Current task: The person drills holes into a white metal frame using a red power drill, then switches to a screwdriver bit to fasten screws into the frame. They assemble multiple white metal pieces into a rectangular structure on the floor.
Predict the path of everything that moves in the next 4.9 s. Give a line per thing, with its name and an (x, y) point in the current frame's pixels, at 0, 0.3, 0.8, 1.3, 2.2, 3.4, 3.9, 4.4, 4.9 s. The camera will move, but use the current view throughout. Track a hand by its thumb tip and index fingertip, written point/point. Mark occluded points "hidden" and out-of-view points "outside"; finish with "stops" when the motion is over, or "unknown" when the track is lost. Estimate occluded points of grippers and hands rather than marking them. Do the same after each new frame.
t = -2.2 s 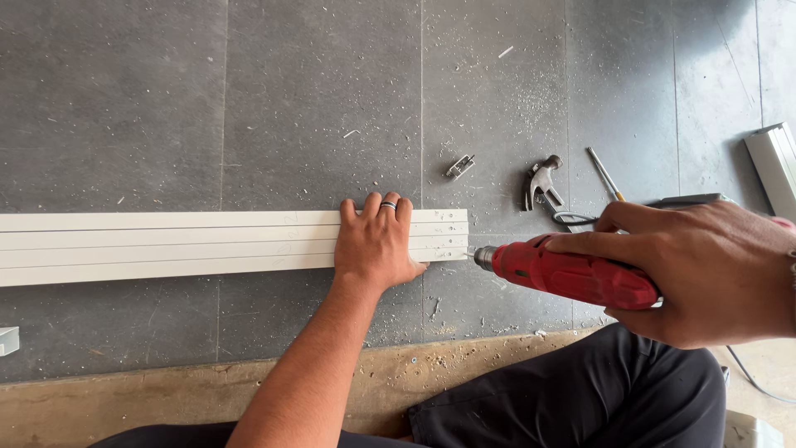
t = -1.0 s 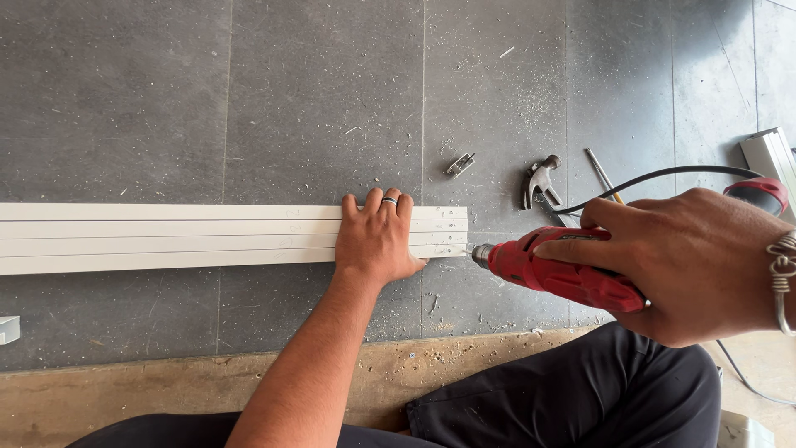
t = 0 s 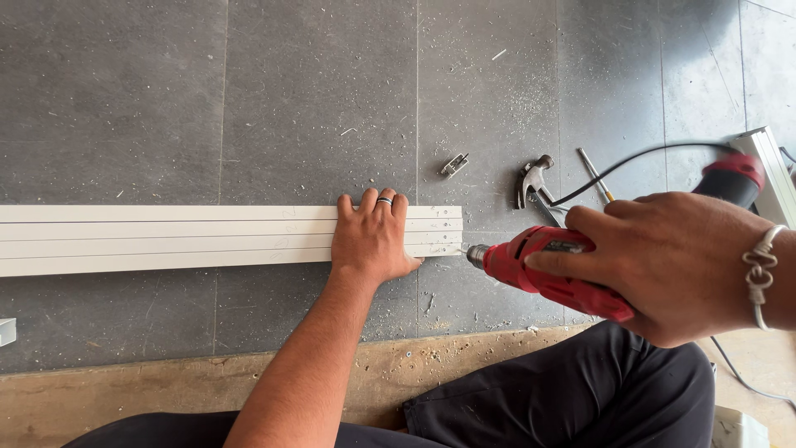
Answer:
red power drill: (567, 264) (566, 263) (559, 261) (548, 245) (566, 244) (577, 249) (568, 250) (576, 245) (575, 252)
left hand: (414, 267)/(394, 205) (413, 268)/(395, 205) (416, 268)/(395, 205) (416, 266)/(392, 205) (406, 268)/(380, 206) (409, 236)/(388, 204) (406, 271)/(398, 207) stops
right hand: (638, 315)/(537, 256) (641, 303)/(537, 259) (627, 301)/(518, 266) (614, 274)/(525, 235) (594, 288)/(557, 214) (581, 276)/(572, 227) (568, 292)/(561, 227) (578, 279)/(576, 224) (573, 291)/(576, 231)

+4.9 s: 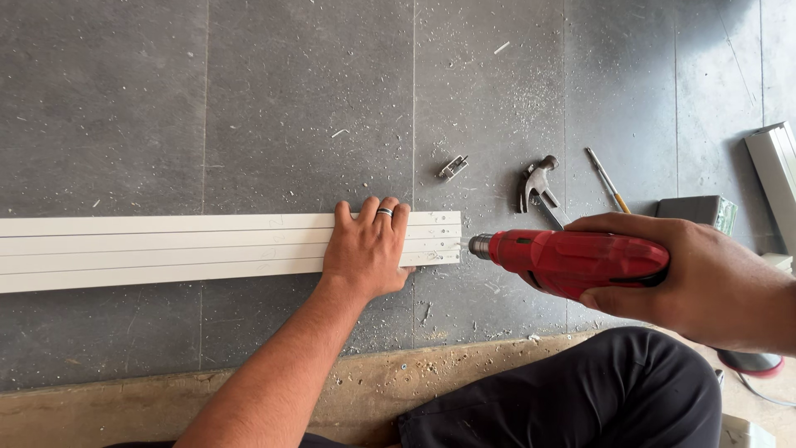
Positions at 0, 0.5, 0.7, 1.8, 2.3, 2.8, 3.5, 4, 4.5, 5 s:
red power drill: (580, 261) (577, 261) (573, 261) (556, 249) (542, 244) (523, 243) (577, 216) (571, 224) (568, 229) (563, 244)
right hand: (577, 303)/(581, 238) (573, 306)/(574, 235) (569, 306)/(568, 237) (600, 289)/(532, 226) (596, 281)/(508, 221) (590, 276)/(502, 230) (607, 261)/(565, 178) (591, 265)/(566, 192) (589, 271)/(556, 199) (595, 289)/(557, 218)

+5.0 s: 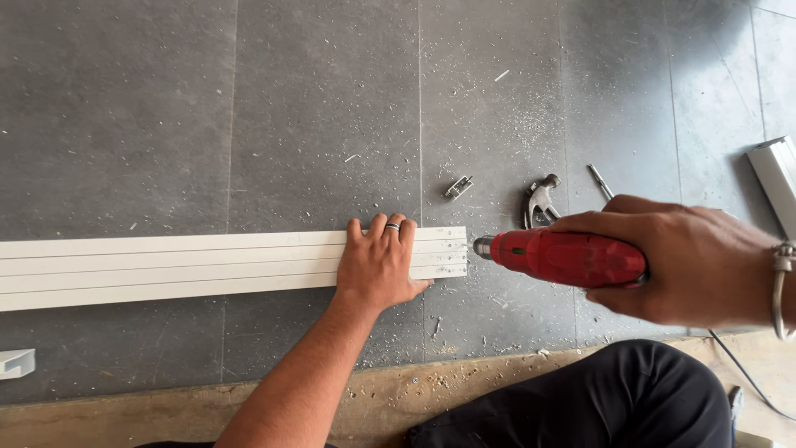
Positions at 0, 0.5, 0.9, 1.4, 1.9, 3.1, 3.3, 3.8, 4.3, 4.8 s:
red power drill: (567, 258) (570, 258) (568, 256) (567, 255) (561, 252) (543, 239) (540, 240) (522, 241) (567, 190) (616, 211)
left hand: (423, 286)/(402, 227) (424, 286)/(404, 226) (422, 286)/(404, 227) (423, 286)/(403, 226) (423, 287)/(402, 227) (426, 283)/(406, 224) (423, 285)/(404, 224) (419, 281)/(401, 223) (413, 283)/(394, 224) (457, 275)/(414, 206)
right hand: (600, 301)/(561, 232) (595, 304)/(550, 227) (607, 301)/(545, 223) (611, 301)/(542, 228) (604, 289)/(537, 226) (590, 267)/(516, 216) (593, 262)/(519, 218) (572, 260)/(496, 224) (612, 231)/(562, 153) (658, 211)/(619, 182)

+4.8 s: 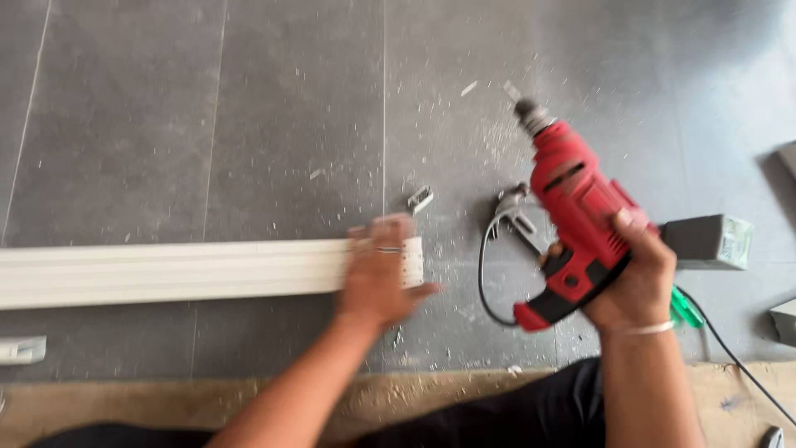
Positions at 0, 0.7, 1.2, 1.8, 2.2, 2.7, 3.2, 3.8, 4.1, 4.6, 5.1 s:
red power drill: (585, 218) (647, 179) (629, 187) (563, 262) (554, 265) (562, 263) (568, 261) (513, 238) (503, 232) (528, 236) (517, 253)
left hand: (439, 288)/(395, 218) (501, 358)/(504, 295) (432, 306)/(404, 234) (416, 295)/(403, 232) (421, 296)/(410, 234) (422, 296)/(412, 233) (423, 296)/(412, 233) (427, 292)/(418, 236) (434, 291)/(424, 237) (434, 294)/(426, 236) (428, 298)/(420, 238)
right hand: (623, 216)/(591, 187) (702, 218)/(636, 168) (691, 216)/(622, 167) (576, 301)/(558, 234) (555, 301)/(551, 238) (566, 289)/(559, 238) (573, 284)/(563, 242) (499, 271)/(509, 227) (493, 266)/(497, 211) (520, 273)/(523, 209) (518, 300)/(507, 227)

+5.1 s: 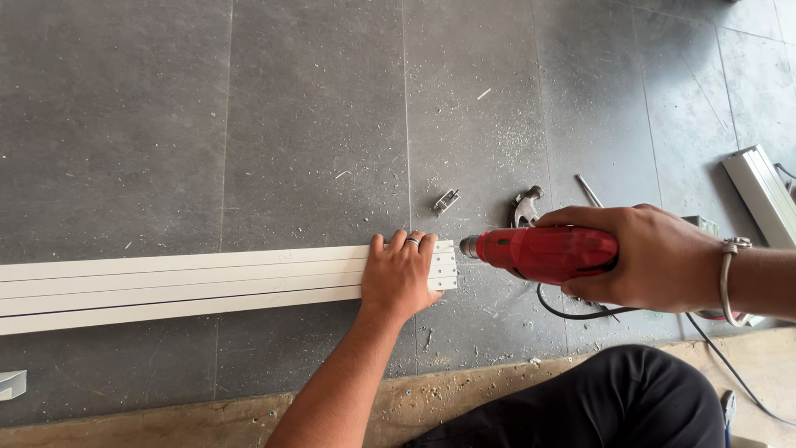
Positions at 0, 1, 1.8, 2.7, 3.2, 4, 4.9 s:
red power drill: (547, 253) (540, 251) (507, 234) (631, 248) (500, 302) (484, 304) (464, 323)
left hand: (436, 297)/(427, 238) (434, 294)/(426, 239) (434, 287)/(425, 236) (536, 313)/(518, 271) (469, 227)/(467, 236) (478, 232)/(469, 251) (479, 254)/(456, 273)
right hand: (553, 296)/(533, 228) (561, 296)/(514, 227) (547, 262)/(500, 217) (616, 286)/(643, 248) (534, 362)/(533, 296) (478, 302)/(487, 259) (544, 240)/(542, 232)

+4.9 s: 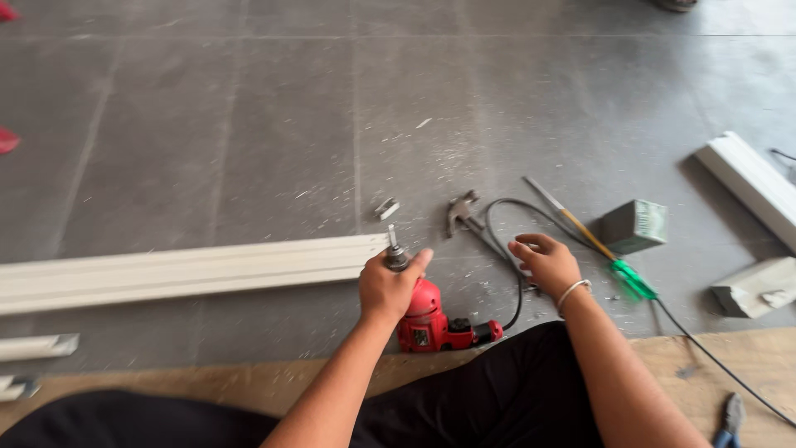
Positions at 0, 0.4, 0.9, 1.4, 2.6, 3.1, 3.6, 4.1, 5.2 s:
red power drill: (422, 320) (368, 346) (377, 358) (381, 356) (412, 365) (415, 365) (414, 364) (418, 367) (419, 367)
small metal chuck key: (532, 290) (532, 290) (534, 284) hidden (429, 297) (396, 296) (392, 293) (395, 291) (398, 290)
left hand: (427, 254)/(415, 275) (371, 272)/(363, 286) (369, 286)/(364, 308) (366, 280)/(364, 294) (398, 296)/(402, 290) (395, 301)/(395, 282) (402, 304)/(396, 283) (407, 305)/(397, 288) (399, 300)/(396, 281)
right hand: (512, 246)/(517, 242) (542, 234)/(540, 227) (532, 285)/(531, 272) (526, 272)/(530, 270) (445, 271)/(434, 270) (410, 283)/(408, 280) (405, 273)/(406, 280) (413, 251)/(437, 276) (417, 271)/(421, 301)

